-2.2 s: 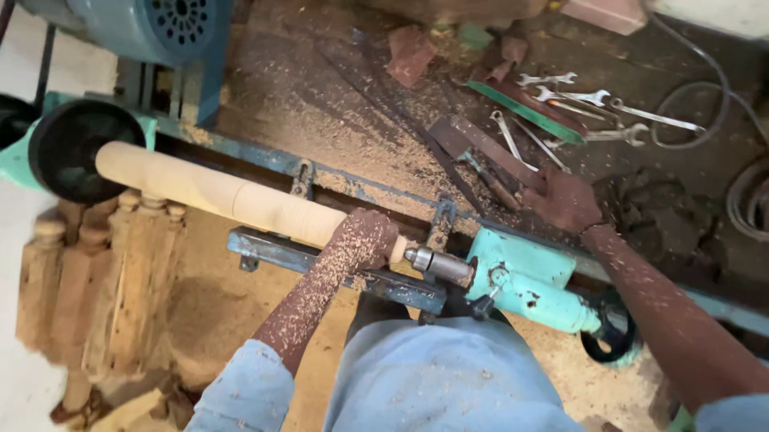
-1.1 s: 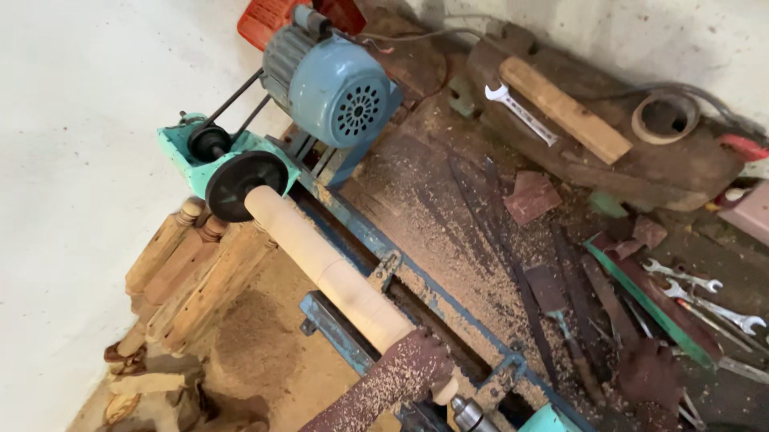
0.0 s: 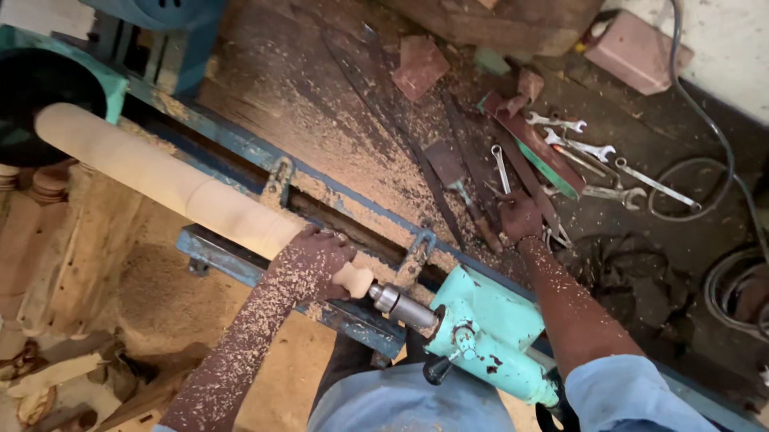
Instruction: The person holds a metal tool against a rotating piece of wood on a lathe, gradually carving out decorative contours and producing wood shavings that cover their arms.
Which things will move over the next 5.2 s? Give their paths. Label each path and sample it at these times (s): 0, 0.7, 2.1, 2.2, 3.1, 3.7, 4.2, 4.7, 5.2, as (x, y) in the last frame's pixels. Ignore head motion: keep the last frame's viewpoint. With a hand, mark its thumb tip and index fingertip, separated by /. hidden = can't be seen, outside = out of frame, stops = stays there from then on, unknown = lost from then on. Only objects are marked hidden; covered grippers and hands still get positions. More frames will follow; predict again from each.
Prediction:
flat steel skew chisel with pointed ends: (387, 86) (387, 86) (362, 36) (361, 36) (385, 73) outside outside outside outside
left hand: (340, 279)/(347, 257) (352, 285)/(359, 258) (291, 148)/(290, 126) (294, 148)/(292, 129) (293, 181)/(296, 151) (294, 295)/(328, 298) (326, 417)/(343, 426) outside outside
right hand: (504, 205)/(506, 201) (510, 208)/(510, 205) (387, 76)/(399, 68) (386, 79)/(398, 72) (429, 84)/(426, 118) (392, 414)/(331, 377) outside outside outside

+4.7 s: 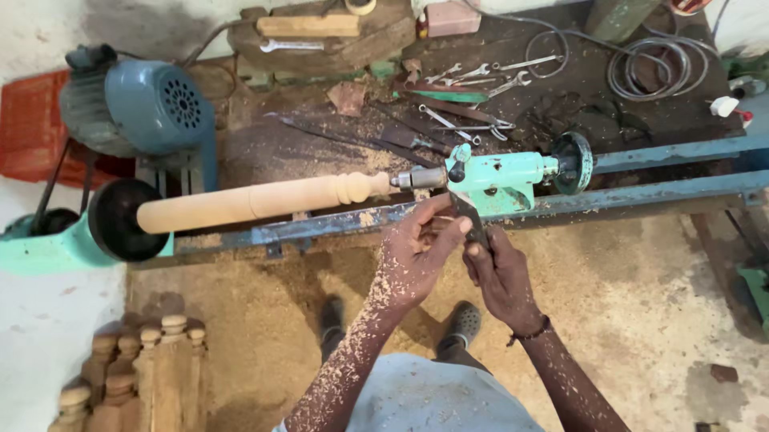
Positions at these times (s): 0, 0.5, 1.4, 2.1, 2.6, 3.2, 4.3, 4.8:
flat steel skew chisel with pointed ends: (473, 228) (339, 254) (373, 260) (341, 267) (326, 274) (336, 295) (330, 305) (325, 281)
left hand: (463, 224)/(461, 205) (364, 233)/(388, 215) (368, 250)/(370, 224) (369, 255)/(369, 223) (362, 254)/(363, 222) (365, 261)/(370, 236) (356, 273)/(364, 245) (357, 262)/(360, 229)
right hand: (472, 244)/(475, 251) (420, 254)/(421, 229) (402, 273)/(409, 243) (360, 274)/(366, 244) (346, 275)/(351, 244) (362, 276)/(363, 257) (357, 288)/(364, 261) (346, 286)/(357, 250)

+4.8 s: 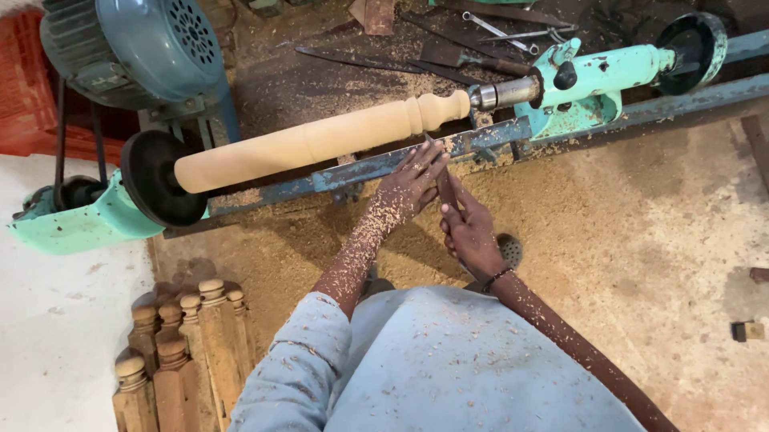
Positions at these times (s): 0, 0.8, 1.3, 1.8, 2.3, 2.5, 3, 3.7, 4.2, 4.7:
flat steel skew chisel with pointed ends: (449, 198) (448, 191) (446, 192) (447, 191) (450, 189) (453, 187) (462, 179) (470, 161) (472, 156) (466, 165)
left hand: (440, 190)/(446, 153) (437, 183)/(443, 146) (437, 182)/(442, 145) (437, 183)/(441, 146) (438, 182)/(440, 146) (441, 182)/(439, 145) (451, 181)/(440, 137) (461, 170)/(438, 130) (462, 167)/(439, 128) (453, 174)/(434, 133)
right hand: (443, 211)/(449, 174) (441, 200)/(447, 168) (441, 202)/(446, 167) (441, 203)/(447, 170) (444, 200)/(448, 164) (446, 198)/(448, 164) (460, 189)/(456, 158) (472, 172)/(459, 145) (477, 164)/(461, 139) (466, 176)/(454, 148)

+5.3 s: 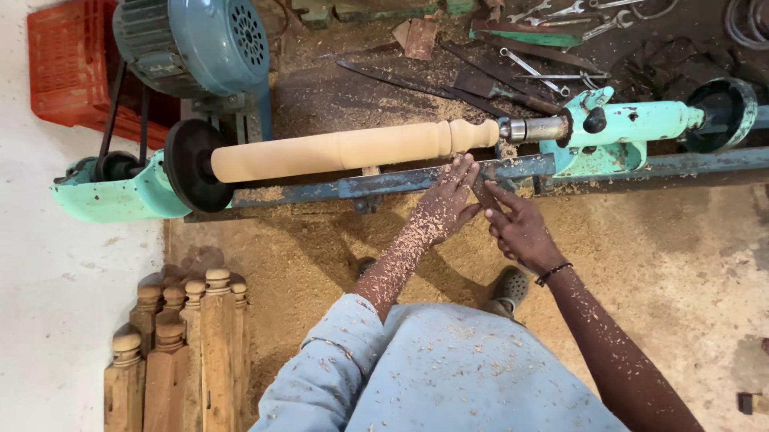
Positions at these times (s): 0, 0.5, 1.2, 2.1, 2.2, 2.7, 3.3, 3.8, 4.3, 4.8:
flat steel skew chisel with pointed ends: (490, 203) (483, 210) (470, 215) (467, 218) (467, 217) (468, 217) (466, 219) (469, 220) (472, 215) (477, 210)
left hand: (480, 206)/(473, 161) (477, 211)/(473, 166) (461, 214)/(471, 167) (456, 216)/(470, 172) (457, 217)/(470, 171) (457, 219)/(472, 171) (457, 221)/(472, 171) (459, 218)/(473, 173) (462, 215)/(472, 171) (473, 218)/(473, 170)
right hand: (488, 215)/(487, 185) (478, 222)/(482, 191) (462, 225)/(472, 194) (460, 224)/(473, 196) (460, 223)/(474, 195) (461, 222)/(475, 194) (459, 228)/(472, 198) (464, 227)/(478, 196) (466, 225)/(477, 198) (474, 224)/(482, 194)

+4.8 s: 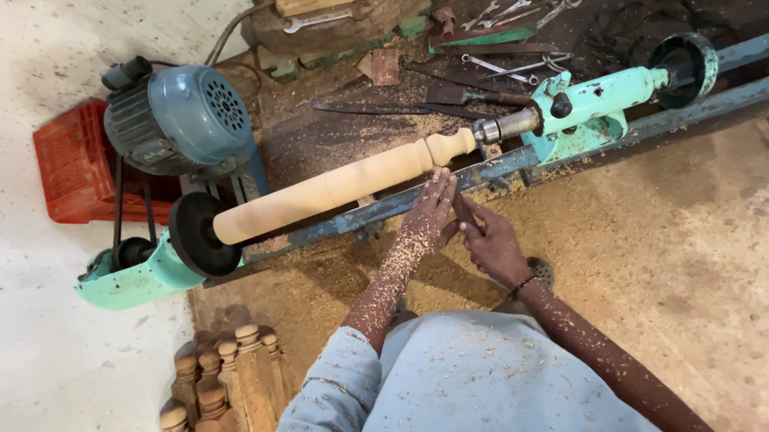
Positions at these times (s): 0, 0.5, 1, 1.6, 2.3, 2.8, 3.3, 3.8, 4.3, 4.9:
flat steel skew chisel with pointed ends: (465, 214) (479, 204) (485, 192) (481, 175) (478, 159) (481, 159) (481, 161) (479, 170) (472, 181) (467, 187)
left hand: (464, 222)/(451, 177) (470, 218)/(454, 170) (474, 210)/(450, 166) (475, 200)/(444, 160) (475, 189)/(442, 155) (476, 188)/(443, 155) (474, 190)/(443, 156) (470, 194)/(443, 160) (463, 201)/(439, 163) (462, 205)/(439, 165)
right hand: (464, 228)/(465, 198) (480, 216)/(473, 188) (487, 201)/(473, 179) (489, 182)/(468, 166) (492, 164)/(470, 153) (494, 166)/(470, 153) (491, 167)/(468, 151) (488, 179)/(469, 161) (477, 194)/(461, 170) (471, 202)/(461, 177)

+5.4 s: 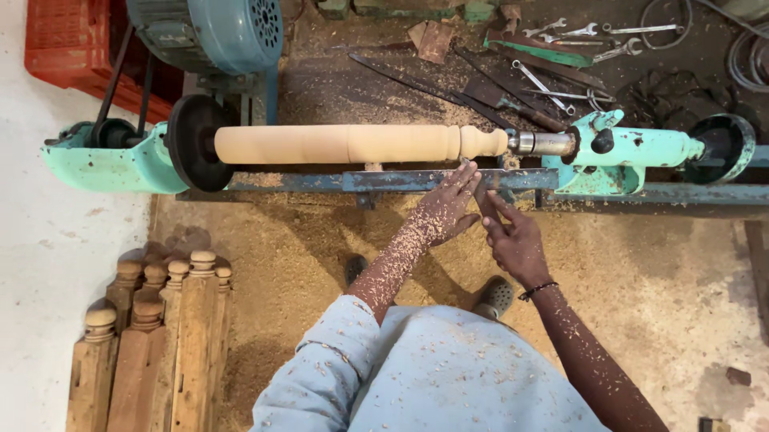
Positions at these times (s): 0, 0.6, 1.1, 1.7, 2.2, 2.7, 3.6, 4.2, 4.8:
flat steel skew chisel with pointed ends: (488, 208) (478, 213) (474, 217) (470, 216) (466, 216) (461, 220) (463, 218) (468, 211) (482, 212)
left hand: (476, 218)/(475, 172) (468, 220)/(469, 176) (468, 221)/(467, 176) (465, 224)/(466, 177) (460, 225)/(464, 179) (462, 227)/(467, 178) (457, 224)/(466, 178) (459, 225)/(465, 175) (474, 221)/(466, 171)
right hand: (485, 224)/(489, 195) (473, 227)/(479, 201) (467, 226)/(476, 200) (464, 228)/(474, 203) (462, 228)/(472, 204) (456, 230)/(468, 207) (459, 227)/(464, 204) (465, 225)/(473, 199) (479, 219)/(479, 192)

